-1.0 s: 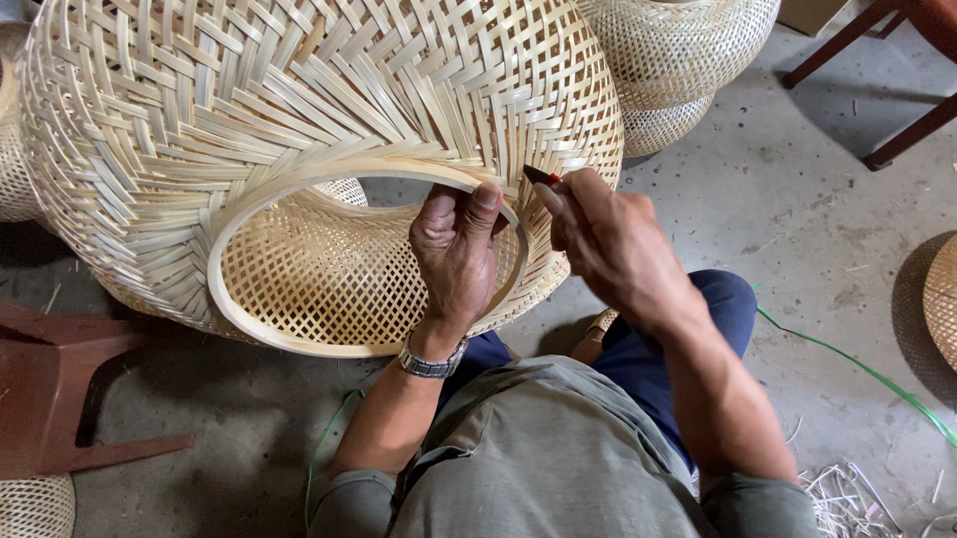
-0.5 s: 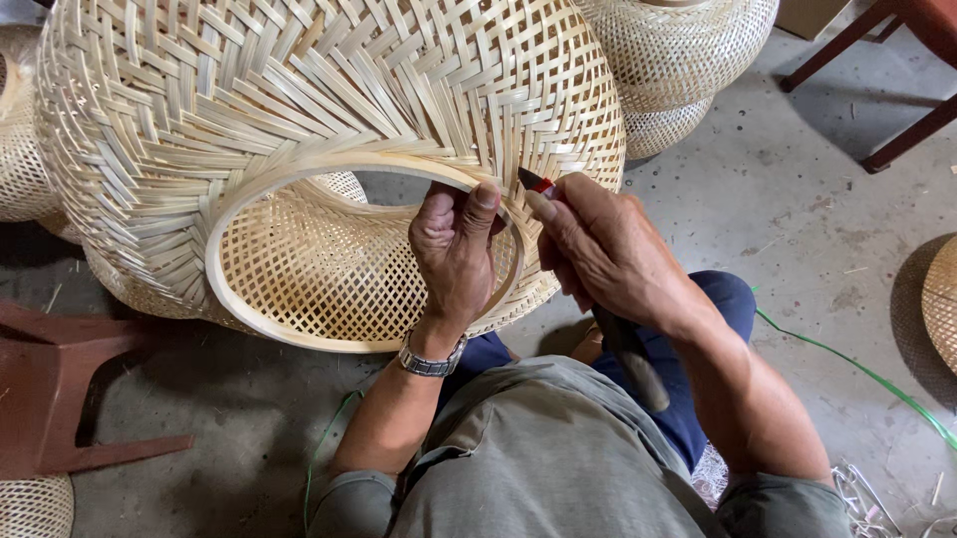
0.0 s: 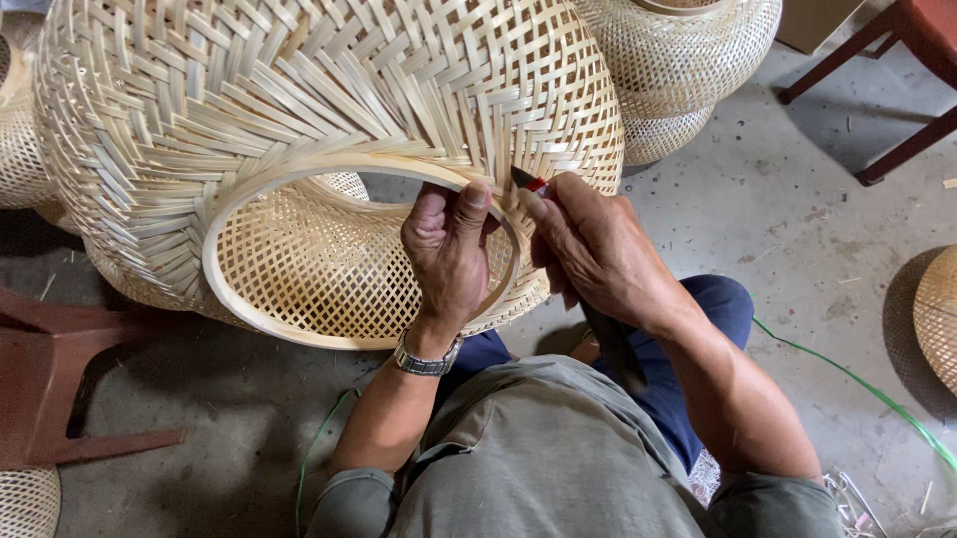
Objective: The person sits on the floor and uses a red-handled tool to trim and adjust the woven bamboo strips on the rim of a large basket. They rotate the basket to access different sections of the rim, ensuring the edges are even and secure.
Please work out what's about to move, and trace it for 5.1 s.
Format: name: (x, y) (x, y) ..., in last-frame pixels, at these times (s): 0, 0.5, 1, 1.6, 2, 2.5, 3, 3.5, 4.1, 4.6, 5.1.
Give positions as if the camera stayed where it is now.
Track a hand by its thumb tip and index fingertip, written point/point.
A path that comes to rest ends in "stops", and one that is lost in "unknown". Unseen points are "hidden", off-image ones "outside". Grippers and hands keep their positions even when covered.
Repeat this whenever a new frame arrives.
large woven bamboo basket: (329, 149) (334, 148) (356, 143) (387, 156) (402, 156) (414, 150) (377, 132) (352, 129) (309, 131) stops
knife with red grip: (580, 281) (582, 268) (643, 259) (605, 300) (601, 307) (601, 305) (593, 292) (626, 273) (553, 262) (550, 263) (540, 263)
left hand: (473, 192)/(483, 186) (469, 189)/(479, 187) (525, 174)/(494, 159) (529, 186)/(527, 162) (517, 169)/(522, 173) (494, 136)/(477, 98) (455, 124)/(467, 117) (425, 124)/(434, 127) (404, 146)/(398, 113) (409, 153)/(401, 117) (403, 156)/(400, 127)
right hand: (531, 199)/(547, 231) (540, 205)/(550, 233) (604, 213)/(643, 157) (582, 253)/(598, 219) (584, 261)/(600, 227) (585, 253)/(597, 230) (570, 242)/(586, 214) (624, 231)/(618, 196) (522, 201)/(520, 230) (514, 204)/(519, 215) (508, 211)/(508, 213)

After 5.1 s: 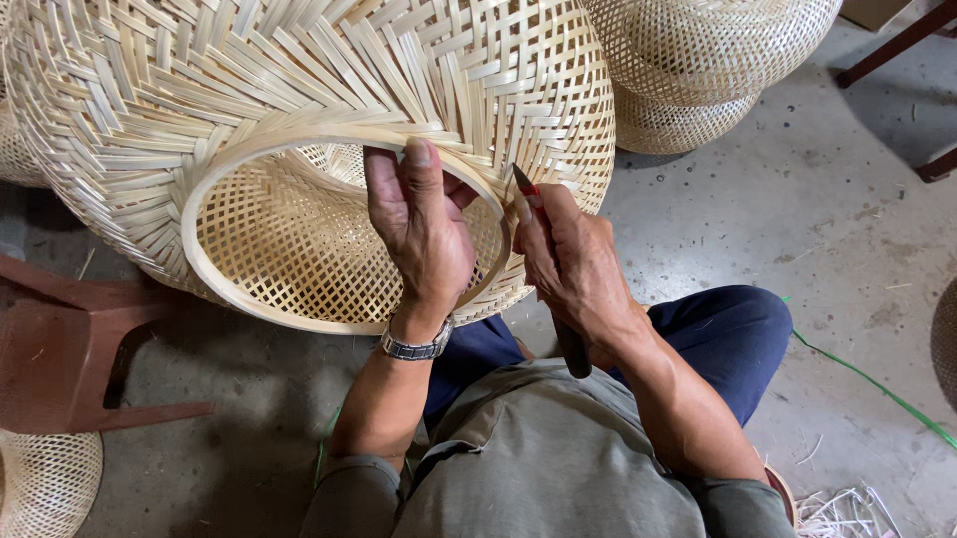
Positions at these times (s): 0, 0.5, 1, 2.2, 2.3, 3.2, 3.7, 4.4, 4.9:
large woven bamboo basket: (314, 127) (318, 124) (323, 127) (345, 126) (342, 127) (321, 129) stops
knife with red grip: (553, 269) (544, 273) (551, 273) (575, 267) (573, 270) (563, 259) (565, 254) (583, 257) (591, 254)
left hand: (412, 151)/(411, 120) (406, 152)/(405, 112) (423, 156)/(415, 109) (511, 190)/(460, 136) (513, 188)/(462, 137) (518, 184)/(468, 133) (530, 178)/(478, 130) (510, 184)/(472, 145) (483, 187)/(410, 127)
right hand: (522, 213)/(522, 214) (515, 212)/(518, 220) (520, 204)/(523, 220) (544, 222)/(559, 211) (542, 224)/(558, 212) (539, 214)/(553, 203) (542, 219)/(556, 201) (538, 188)/(550, 205) (547, 214)/(565, 213)

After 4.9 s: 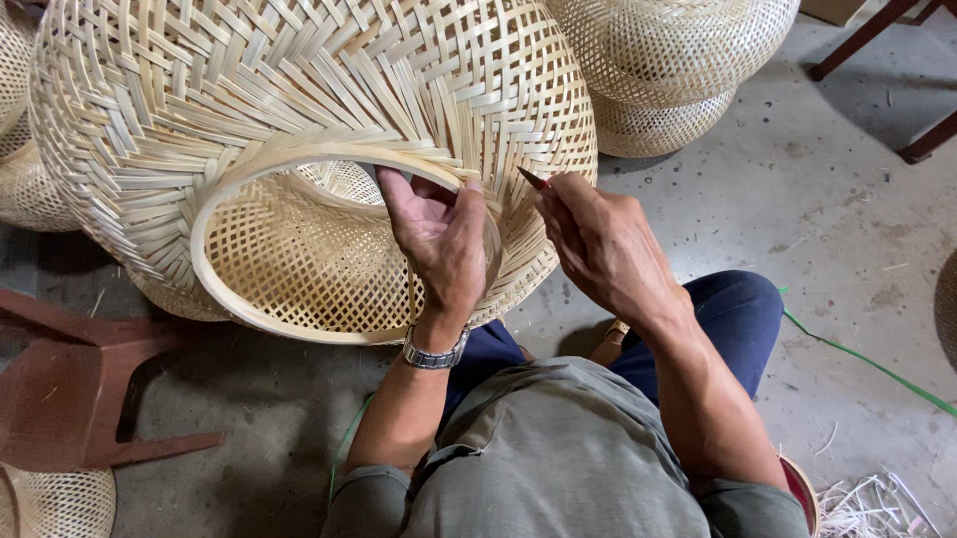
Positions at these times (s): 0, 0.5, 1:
large woven bamboo basket: (314, 142) (354, 131) (357, 132)
knife with red grip: (580, 239) (586, 268) (610, 274)
left hand: (473, 183)/(401, 132) (476, 160)/(391, 115) (487, 162)/(392, 114)
right hand: (535, 203)/(552, 203) (548, 219)/(550, 232) (584, 218)/(580, 230)

